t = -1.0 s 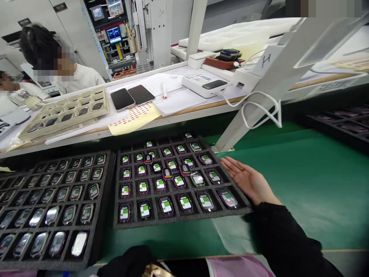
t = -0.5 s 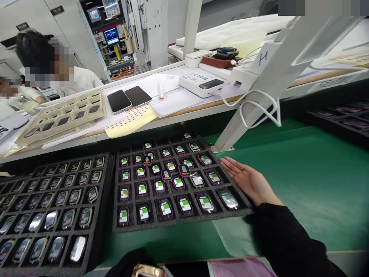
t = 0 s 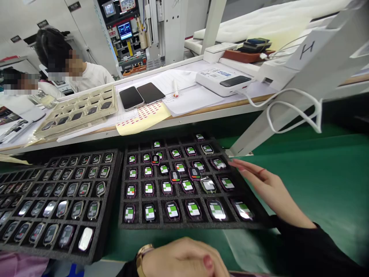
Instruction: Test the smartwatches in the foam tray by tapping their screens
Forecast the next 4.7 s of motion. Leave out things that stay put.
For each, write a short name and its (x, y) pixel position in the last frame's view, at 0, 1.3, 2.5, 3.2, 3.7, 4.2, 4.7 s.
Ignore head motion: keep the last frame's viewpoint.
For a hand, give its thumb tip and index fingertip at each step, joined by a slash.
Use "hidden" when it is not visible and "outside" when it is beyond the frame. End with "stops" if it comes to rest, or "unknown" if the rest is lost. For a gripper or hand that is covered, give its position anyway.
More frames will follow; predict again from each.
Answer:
purple smartwatch: (175, 176) (173, 179) (166, 145) (171, 141) stops
purple smartwatch: (156, 159) (156, 159) (156, 159) (154, 159) (152, 164) (156, 177) (156, 177)
left hand: (211, 260)/outside (208, 244)/(213, 258) (206, 242)/(211, 255) stops
right hand: (237, 168)/(232, 162) (176, 185)/(165, 175) (162, 151)/(161, 145) (155, 165)/(152, 157) (155, 171)/(147, 162) (165, 176)/(160, 165) (207, 168)/(203, 157)

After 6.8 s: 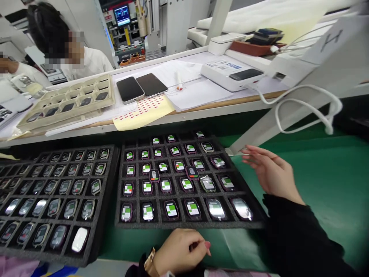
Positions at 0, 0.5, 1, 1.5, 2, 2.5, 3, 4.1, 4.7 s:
purple smartwatch: (154, 175) (154, 175) (153, 177) (154, 171) (189, 134) (183, 134) stops
purple smartwatch: (192, 172) (192, 172) (192, 172) (192, 172) (192, 172) (192, 172) (192, 172) (151, 146) (144, 143)
left hand: (207, 245)/(211, 257) (208, 246)/(212, 258) (207, 247)/(211, 258) (205, 244)/(209, 257) (205, 245)/(209, 259) (204, 242)/(208, 255) (205, 243)/(209, 257) (205, 245)/(210, 257) (192, 240)/(197, 254)
right hand: (250, 152)/(248, 149) (166, 196)/(153, 176) (155, 183)/(151, 165) (157, 178)/(149, 166) (184, 138)/(184, 131) (180, 137)/(181, 135) (194, 167)/(189, 155) (148, 150)/(147, 144) (178, 142)/(174, 139)

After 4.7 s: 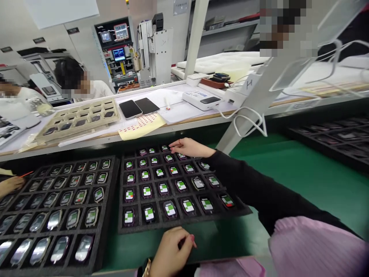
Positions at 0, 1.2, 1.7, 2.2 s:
black foam tray of silver smartwatches: (59, 205) (59, 205) (59, 205) (55, 211)
right hand: (172, 150)/(168, 148) (146, 160)/(145, 158) (138, 163)/(138, 157) (102, 198)/(104, 210)

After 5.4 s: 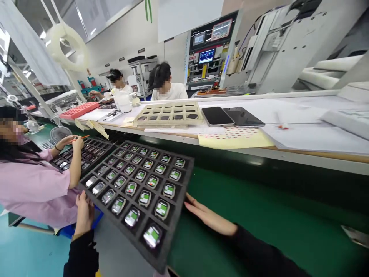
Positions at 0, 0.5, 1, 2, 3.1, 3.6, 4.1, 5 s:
black foam tray of silver smartwatches: (137, 185) (118, 169) (123, 164) stops
right hand: (186, 203)/(177, 192) (168, 188)/(161, 178) (169, 188)/(166, 185) (350, 118)/(312, 121) (293, 96)/(289, 108) (287, 105)/(290, 112) (284, 108)/(288, 112) (288, 105)/(293, 110)

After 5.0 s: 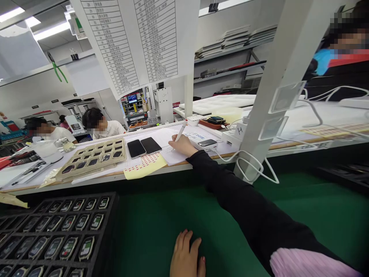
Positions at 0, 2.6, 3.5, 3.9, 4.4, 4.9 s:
black foam tray of purple smartwatches: hidden outside outside (191, 269) (177, 232) (176, 227)
left hand: (202, 256)/(203, 240) outside/(298, 260) (157, 245)/(155, 246) outside (118, 266)/(118, 250) (149, 264)/(145, 258)
right hand: (166, 140)/(170, 142) outside unknown

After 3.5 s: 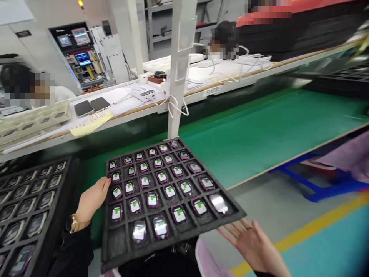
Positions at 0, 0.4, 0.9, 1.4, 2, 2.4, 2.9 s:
black foam tray of purple smartwatches: (159, 189) (139, 186) (131, 171) stops
left hand: (111, 179)/(111, 182) (77, 228)/(78, 218) (79, 201)/(80, 195) (106, 191)/(105, 192) (107, 199)/(104, 195) (105, 203)/(105, 197) (105, 209)/(104, 200)
right hand: (243, 213)/(223, 213) (193, 181)/(186, 176) (175, 163)/(173, 164) (167, 162)/(173, 171) (171, 167)/(163, 167) (165, 172)/(154, 169) (155, 179)/(144, 179)

